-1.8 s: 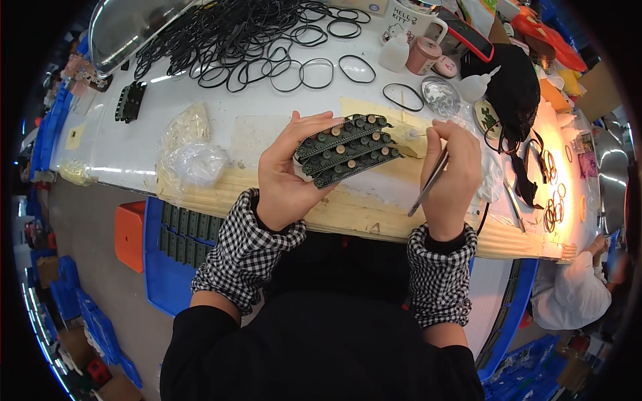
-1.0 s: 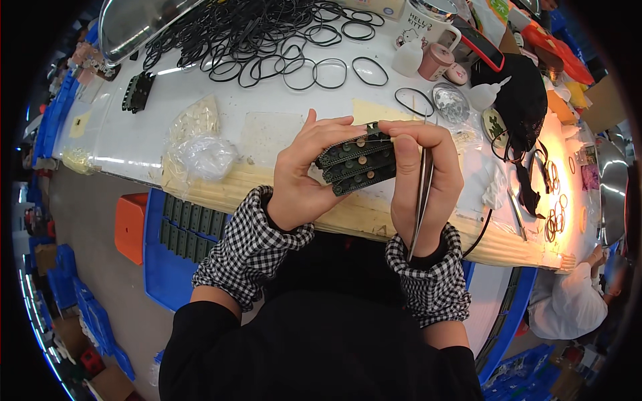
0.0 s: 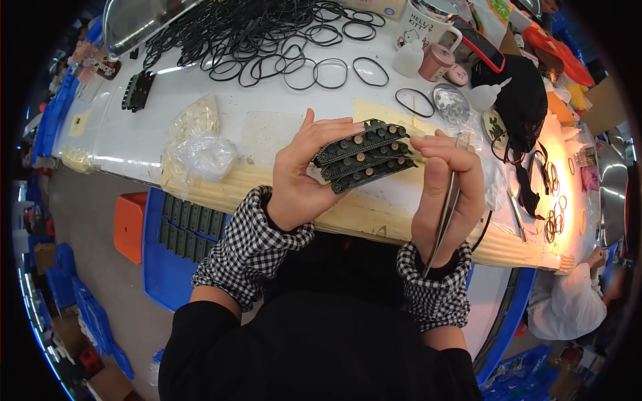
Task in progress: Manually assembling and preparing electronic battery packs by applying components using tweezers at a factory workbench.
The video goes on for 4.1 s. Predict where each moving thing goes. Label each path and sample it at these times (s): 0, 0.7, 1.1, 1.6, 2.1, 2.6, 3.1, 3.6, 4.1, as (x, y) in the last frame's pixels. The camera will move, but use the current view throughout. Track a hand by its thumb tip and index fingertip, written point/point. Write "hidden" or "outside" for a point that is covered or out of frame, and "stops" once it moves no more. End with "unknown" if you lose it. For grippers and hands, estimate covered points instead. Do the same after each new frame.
metal tweezers: (447, 206) (420, 196) (446, 188) (431, 204) (429, 201) (443, 181) (421, 193) (409, 182) (410, 194)
thin needle glue applicator: (409, 155) (381, 157) (436, 141) (392, 167) (391, 162) (432, 139) (384, 144) (372, 139) (373, 151)
right hand: (426, 154)/(426, 151) (392, 152)/(394, 149) (450, 140)/(454, 141) (402, 159)/(406, 155) (400, 156)/(402, 153) (448, 136)/(454, 137) (390, 140)/(393, 140) (378, 135)/(380, 134) (373, 146)/(377, 145)

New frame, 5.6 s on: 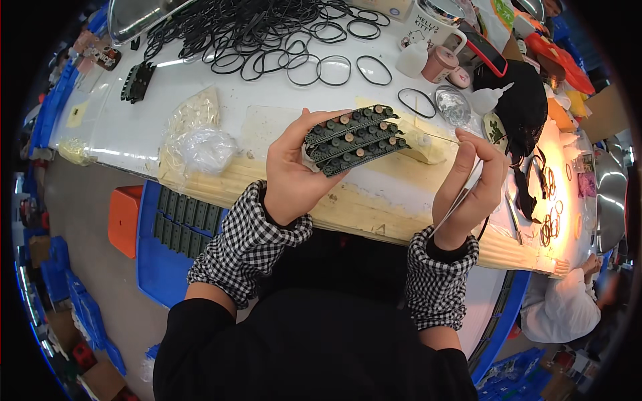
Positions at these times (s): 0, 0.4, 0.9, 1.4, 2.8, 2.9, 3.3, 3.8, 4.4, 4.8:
stack of dark green toy tank chassis: (354, 139) (354, 138) (356, 142) (355, 142) (354, 133) (355, 133) (356, 137) (356, 139) (379, 197) (378, 212)
metal tweezers: (459, 197) (456, 194) (414, 196) (432, 203) (433, 201) (433, 202) (450, 202) (448, 174) (472, 208) (436, 195)
thin needle glue applicator: (444, 138) (446, 138) (377, 157) (398, 153) (404, 161) (405, 160) (421, 155) (429, 134) (419, 165) (377, 165)
left hand: (356, 162)/(346, 118) (354, 161)/(345, 114) (358, 165)/(350, 118) (357, 165)/(348, 115) (355, 164)/(343, 112) (355, 164)/(344, 111) (355, 164)/(343, 113) (357, 166)/(347, 115) (368, 219)/(385, 172) (365, 235)/(388, 190)
right hand: (465, 141)/(462, 140) (456, 145)/(460, 144) (381, 153)/(387, 151) (420, 149)/(414, 148) (396, 164)/(416, 152) (396, 163)/(416, 152) (429, 151)/(435, 139) (435, 135)/(444, 131) (441, 155)/(439, 151) (393, 148)/(393, 151)

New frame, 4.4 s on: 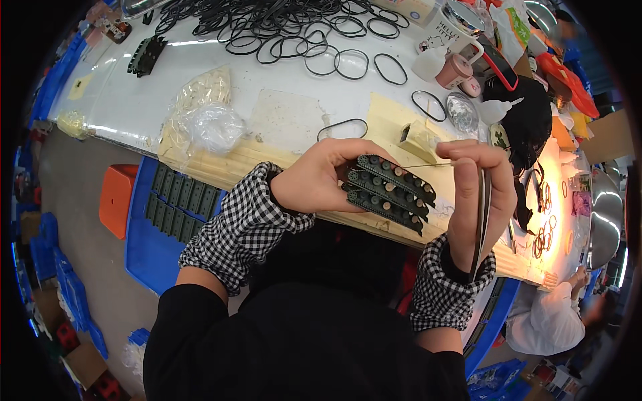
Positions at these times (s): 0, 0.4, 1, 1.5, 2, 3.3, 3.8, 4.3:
stack of dark green toy tank chassis: (389, 192) (387, 207) (388, 209) (386, 207) (385, 207) (384, 206) (384, 184) (372, 136)
metal tweezers: (483, 211) (449, 195) (441, 197) (435, 194) (436, 190) (432, 188) (472, 188) (466, 217)
thin needle glue applicator: (435, 164) (394, 160) (390, 170) (381, 168) (384, 165) (382, 161) (453, 136) (436, 166)
left hand: (377, 214)/(398, 169) (373, 229)/(398, 187) (376, 230)/(402, 183) (376, 231)/(399, 185) (375, 229)/(399, 185) (377, 225)/(394, 188) (371, 206)/(387, 158) (369, 163)/(366, 112)
right hand: (458, 157)/(455, 153) (412, 145)/(411, 148) (394, 159)/(397, 159) (386, 159)/(392, 156) (389, 153)/(393, 153) (387, 148)/(393, 153) (466, 132)/(471, 138) (448, 158)/(455, 158)

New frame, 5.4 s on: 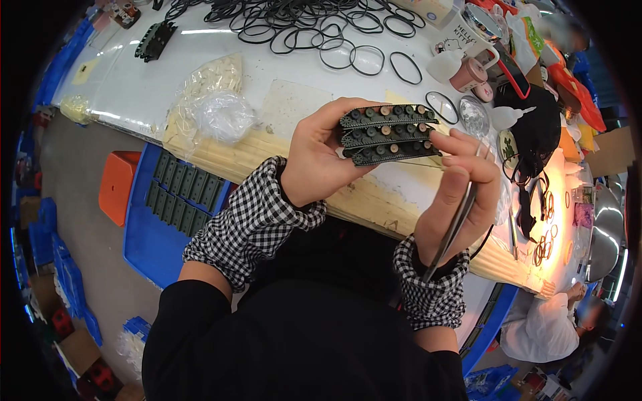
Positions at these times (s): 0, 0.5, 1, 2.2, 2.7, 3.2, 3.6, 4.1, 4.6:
stack of dark green toy tank chassis: (389, 133) (382, 132) (385, 133) (393, 148) stops
metal tweezers: (458, 215) (466, 193) (482, 201) (456, 213) (467, 191) (481, 210) (455, 217) (448, 214) (492, 212)
thin needle glue applicator: (426, 165) (459, 147) stops
left hand: (384, 161)/(383, 107) (381, 156)/(381, 101) (382, 159)/(382, 106) (389, 169)/(396, 120) (392, 173)/(402, 128) stops
right hand: (442, 157)/(445, 157) (472, 147)/(478, 147) (461, 170)/(483, 149) (407, 201)/(412, 182) (414, 194)/(417, 177) (433, 200)/(442, 183) (406, 212)/(411, 191) (398, 210)/(402, 190) (438, 208)/(443, 187)

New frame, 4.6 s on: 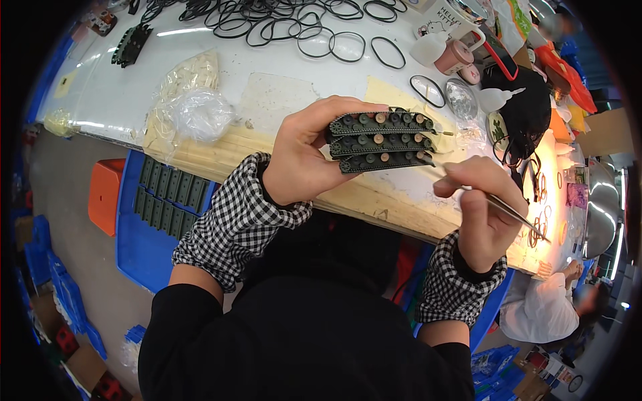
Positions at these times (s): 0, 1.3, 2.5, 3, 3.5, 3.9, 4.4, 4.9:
stack of dark green toy tank chassis: (381, 140) (398, 165) (401, 195) (378, 133) (379, 141) (382, 144) (378, 140) (376, 139)
metal tweezers: (488, 197) (439, 207) (458, 232) (457, 171) (487, 198) (481, 193) (476, 185) (475, 197)
thin needle glue applicator: (446, 133) (446, 133) (446, 133) (448, 133) (470, 144) (470, 137) (469, 134) (461, 145)
left hand: (376, 165)/(387, 110) (387, 201)/(382, 114) (379, 226)/(392, 162) (368, 157)/(372, 100) (365, 166)/(376, 108) (370, 167)/(377, 113) (367, 162)/(374, 106) (366, 161)/(373, 104)
right hand: (431, 196)/(435, 174) (385, 208)/(438, 186) (407, 227)/(453, 215) (447, 139)/(458, 132) (489, 151)/(481, 144) (487, 143)/(476, 138) (477, 137)/(476, 138) (479, 148)/(473, 145)

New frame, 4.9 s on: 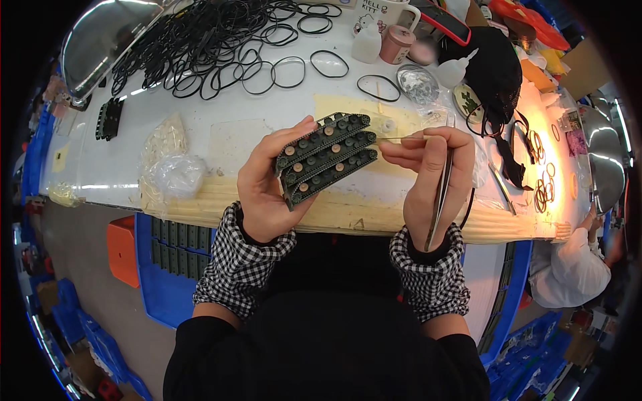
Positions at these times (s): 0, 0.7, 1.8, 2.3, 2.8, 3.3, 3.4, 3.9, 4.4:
metal tweezers: (441, 186) (416, 169) (416, 169) (437, 170) (438, 171) (439, 183) (437, 181) (445, 179) (440, 190)
thin needle glue applicator: (406, 138) (400, 125) (401, 124) (397, 118) (410, 115) (404, 134) (401, 133) (414, 122) (402, 145)
right hand: (432, 134)/(426, 132) (418, 123)/(422, 125) (416, 124)/(422, 123) (424, 114)/(409, 115) (427, 113)/(428, 118) (423, 131)/(419, 129) (419, 131)/(414, 129) (430, 122)/(428, 126) (424, 141)/(419, 138)

